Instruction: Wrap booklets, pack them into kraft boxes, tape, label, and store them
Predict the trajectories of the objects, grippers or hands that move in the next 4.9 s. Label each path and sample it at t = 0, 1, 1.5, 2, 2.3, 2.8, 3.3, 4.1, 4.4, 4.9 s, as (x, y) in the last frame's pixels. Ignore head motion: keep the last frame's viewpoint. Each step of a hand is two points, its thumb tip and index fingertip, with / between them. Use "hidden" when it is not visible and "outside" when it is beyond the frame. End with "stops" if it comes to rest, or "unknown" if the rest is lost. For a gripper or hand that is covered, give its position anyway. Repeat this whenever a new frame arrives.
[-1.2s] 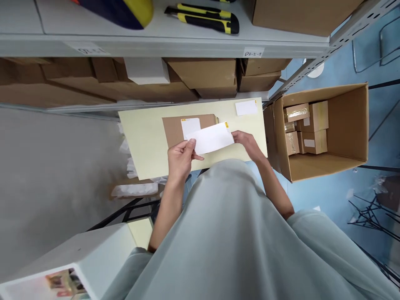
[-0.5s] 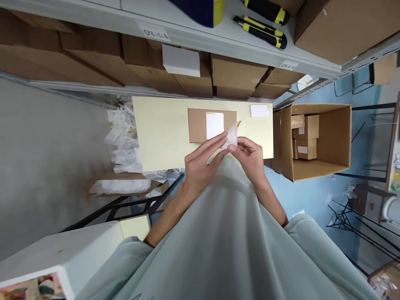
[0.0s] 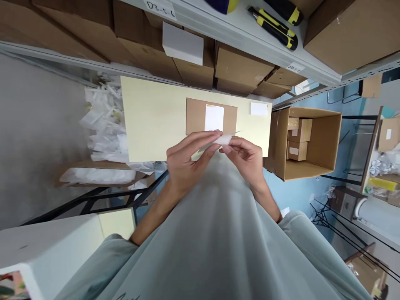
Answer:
white shipping label: (223, 139) (184, 150) outside outside (44, 136) (208, 139) (237, 154) (228, 134) (220, 124) (215, 121)
label backing paper: hidden (199, 145) (129, 122) hidden hidden hidden hidden hidden hidden hidden
left hand: (218, 146)/(221, 136) (177, 143)/(186, 145) outside outside (85, 167)/(97, 163) (201, 157)/(213, 158) (221, 159)/(226, 163) (217, 132)/(214, 135) (209, 124)/(206, 124) (204, 120)/(205, 122)
right hand: (223, 147)/(219, 145) (195, 156)/(192, 160) (137, 120)/(148, 123) unknown

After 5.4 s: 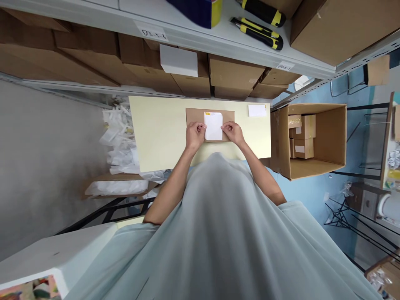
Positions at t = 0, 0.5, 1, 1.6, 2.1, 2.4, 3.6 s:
taped kraft box: (210, 125) (210, 125) (210, 125) (210, 125) (210, 125) (210, 125) (264, 168)
left hand: (204, 126)/(205, 128) (203, 126)/(205, 128) (210, 130)/(205, 128) (213, 128)/(213, 116) (214, 138)/(206, 115) (204, 136)/(191, 121) (245, 170)/(237, 161)
right hand: (221, 126)/(223, 129) (221, 127)/(222, 129) (219, 128)/(221, 128) (216, 126)/(214, 115) (211, 137)/(217, 115) (218, 136)/(227, 118) (274, 179)/(277, 168)

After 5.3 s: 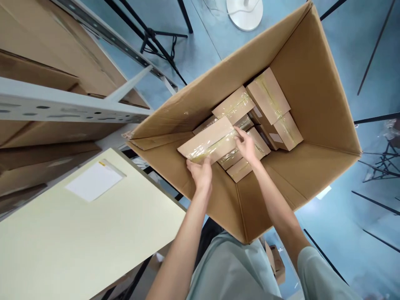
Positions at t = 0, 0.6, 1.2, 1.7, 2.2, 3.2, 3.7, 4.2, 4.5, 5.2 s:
taped kraft box: (209, 143) (245, 127) (242, 145) stops
left hand: (209, 158)/(188, 153) (243, 144)/(236, 134) (210, 248)/(221, 217) outside outside outside outside outside unknown
right hand: (235, 136)/(233, 126) (257, 123)/(262, 114) (225, 196)/(226, 180) outside outside outside outside outside unknown

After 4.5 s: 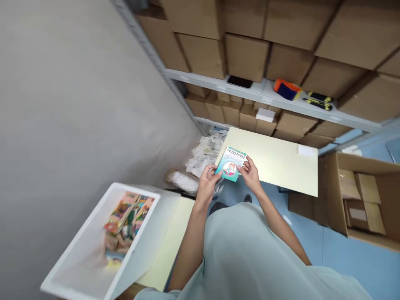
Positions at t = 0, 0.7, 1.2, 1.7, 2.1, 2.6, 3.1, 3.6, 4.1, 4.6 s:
teal and white booklet: (231, 164) (265, 147) (261, 132) (270, 131) (278, 126) (283, 128) (281, 137) (264, 145) (244, 144) (234, 134)
left hand: (222, 173)/(217, 169) (261, 147)/(259, 147) (254, 134)/(252, 129) (264, 129)/(261, 132) (282, 134)/(282, 129) (289, 135)/(288, 131) (276, 136)/(274, 135) (261, 144)/(253, 139) (238, 147)/(238, 145) (233, 140)/(232, 136)
right hand: (236, 168)/(242, 154) (273, 150)/(275, 145) (266, 131)/(264, 133) (278, 128)/(276, 130) (285, 126)/(272, 129) (288, 130)/(274, 131) (285, 137)/(280, 136) (271, 143)/(267, 141) (245, 146)/(247, 144) (237, 138)/(240, 138)

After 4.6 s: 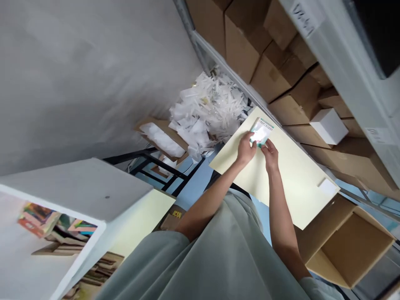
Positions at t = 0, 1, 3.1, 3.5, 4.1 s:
large white foam sheet: hidden hidden (170, 102) (169, 110) (181, 122)
left hand: (254, 142)/(256, 133) (180, 124)/(183, 122) (162, 104)/(159, 104) (165, 127)/(167, 128) (190, 140)/(182, 138)
right hand: (262, 144)/(265, 139) (185, 115)/(185, 117) (188, 106)/(189, 106) (182, 101)/(185, 104) (195, 137)/(194, 127)

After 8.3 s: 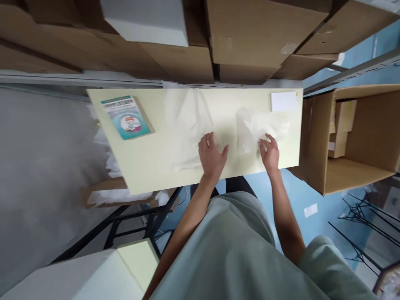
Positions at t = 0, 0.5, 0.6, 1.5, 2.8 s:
large white foam sheet: (188, 129) (188, 129) (188, 129) (188, 129) (142, 147)
small white foam sheet: (261, 128) (248, 137) (248, 136) (255, 137) (209, 146)
left hand: (224, 145)/(216, 134) (225, 149)/(221, 142) (231, 146)/(224, 140) (238, 136)/(233, 130) (125, 175)/(127, 178)
right hand: (261, 142)/(258, 140) (246, 150)/(244, 147) (249, 148)/(245, 145) (247, 148)/(247, 141) (174, 170)/(169, 148)

